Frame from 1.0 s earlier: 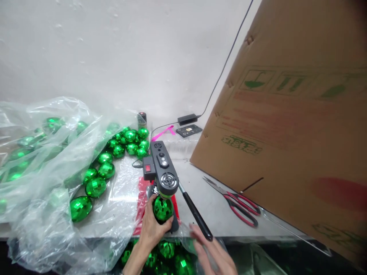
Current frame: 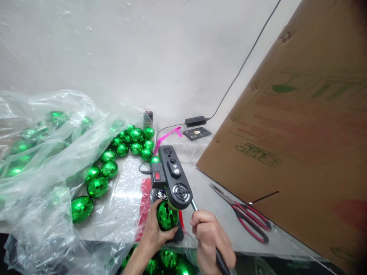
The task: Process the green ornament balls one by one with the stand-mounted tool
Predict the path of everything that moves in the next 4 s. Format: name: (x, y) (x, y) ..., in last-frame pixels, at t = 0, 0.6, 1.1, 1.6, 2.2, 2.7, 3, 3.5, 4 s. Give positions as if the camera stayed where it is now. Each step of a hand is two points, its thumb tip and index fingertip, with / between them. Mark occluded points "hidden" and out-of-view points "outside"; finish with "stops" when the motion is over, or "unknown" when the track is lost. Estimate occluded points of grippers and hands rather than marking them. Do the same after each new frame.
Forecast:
green faceted ornament ball: (97, 187) (97, 187) (97, 187) (97, 187) (97, 187) (97, 187) (99, 184) (141, 201) (159, 210)
black-handled drill press lever: (211, 241) (210, 240) (209, 238) (202, 238) (214, 224) (212, 222) (211, 225) (209, 220) (209, 226)
left hand: (172, 226)/(161, 201) (172, 224)/(161, 200) (172, 222)/(160, 199) (171, 222)/(160, 199) (169, 229)/(157, 203) (121, 221)/(126, 207) (109, 175)/(99, 179) (133, 192)/(139, 192) (162, 214)/(150, 198)
right hand: (204, 227)/(192, 241) (203, 225)/(191, 238) (202, 225)/(192, 240) (202, 230)/(188, 244) (213, 207)/(202, 238) (201, 212)/(197, 235) (202, 215)/(195, 235) (210, 206)/(199, 236) (205, 209)/(198, 237)

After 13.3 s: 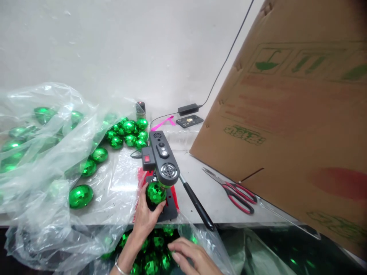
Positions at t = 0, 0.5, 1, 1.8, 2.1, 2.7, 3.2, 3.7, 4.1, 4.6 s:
green faceted ornament ball: (156, 193) (162, 196) (164, 198) (165, 199) (165, 199) (165, 199) (165, 198) (167, 198) (168, 198) (165, 211)
black-handled drill press lever: (198, 205) (198, 205) (198, 205) (201, 214) (201, 215) (200, 215) (200, 214) (201, 214) (190, 213) (206, 204)
left hand: (161, 199)/(148, 183) (166, 204)/(154, 187) (169, 205)/(157, 186) (169, 207)/(158, 187) (169, 207)/(159, 187) (169, 206)/(158, 187) (169, 204)/(158, 186) (169, 206)/(160, 187) (171, 205)/(161, 186) (171, 223)/(156, 200)
right hand: (171, 253)/(163, 253) (182, 243)/(177, 238) (196, 219)/(202, 189) (193, 201)/(184, 216) (194, 201)/(185, 218) (193, 200)/(183, 216) (193, 202)/(184, 217) (194, 200)/(185, 219) (186, 212)/(178, 219) (192, 184)/(190, 211)

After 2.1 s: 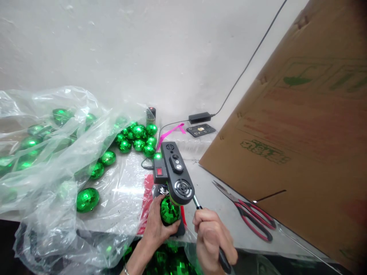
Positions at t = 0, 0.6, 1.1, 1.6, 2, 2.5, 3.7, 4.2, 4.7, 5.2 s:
green faceted ornament ball: (170, 210) (170, 210) (171, 210) (172, 210) (173, 210) (169, 223) hidden hidden hidden hidden
green faceted ornament ball: (87, 199) (87, 199) (87, 199) (87, 199) (87, 199) (87, 199) (141, 202) (164, 208) (170, 210) (170, 212)
black-handled drill press lever: (213, 238) (212, 238) (211, 236) (213, 237) (199, 233) (222, 229) (220, 228) (218, 231) (218, 234) (213, 239)
left hand: (174, 219)/(164, 196) (174, 218)/(164, 196) (174, 217)/(164, 195) (174, 218)/(165, 196) (176, 217)/(166, 196) (174, 237)/(161, 210) (137, 197)/(140, 192) (167, 215)/(154, 195) (174, 219)/(161, 198) (174, 220)/(162, 199)
right hand: (208, 225)/(197, 242) (207, 223)/(195, 239) (207, 224)/(195, 239) (209, 224)/(196, 242) (198, 234)/(186, 239) (210, 207)/(205, 236) (211, 209)/(202, 229) (207, 211)/(199, 233) (207, 214)/(199, 237) (206, 221)/(197, 244)

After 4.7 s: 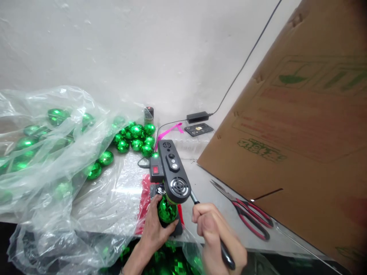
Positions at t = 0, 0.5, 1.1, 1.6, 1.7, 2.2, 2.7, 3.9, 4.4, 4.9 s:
green faceted ornament ball: (93, 171) (93, 171) (93, 171) (93, 171) (93, 171) (93, 171) (93, 171) (92, 169) (124, 190) (151, 204)
black-handled drill press lever: (214, 233) (208, 236) (207, 236) (207, 237) (207, 236) (206, 236) (199, 235) hidden (210, 226) (213, 232)
left hand: (172, 218)/(159, 197) (171, 220)/(159, 199) (171, 220)/(160, 199) (172, 220)/(160, 199) (172, 220)/(160, 198) (172, 219)/(160, 198) (172, 219)/(161, 197) (95, 161)/(88, 164) (118, 180)/(127, 183) (148, 204)/(140, 194)
right hand: (202, 213)/(194, 236) (201, 220)/(192, 243) (201, 223)/(191, 242) (201, 224)/(192, 242) (202, 224)/(191, 242) (208, 225)/(192, 244) (200, 229)/(185, 240) unknown

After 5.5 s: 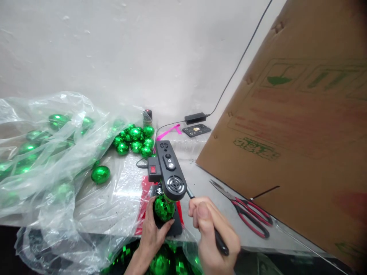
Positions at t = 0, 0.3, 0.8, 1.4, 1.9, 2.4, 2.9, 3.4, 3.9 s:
green faceted ornament ball: (164, 209) (163, 213) (154, 204) (166, 207) (167, 210) stops
black-handled drill press lever: (209, 225) (209, 225) (209, 225) (210, 225) (206, 230) (205, 232) stops
left hand: (167, 217)/(153, 198) (166, 223)/(154, 201) (152, 205)/(149, 194) (168, 215)/(157, 196) (171, 219)/(159, 197) stops
right hand: (200, 204)/(193, 230) (198, 206)/(194, 231) (200, 206)/(193, 230) (200, 207)/(190, 229) (199, 215)/(188, 236) (200, 217)/(189, 238) (200, 218)/(190, 238) stops

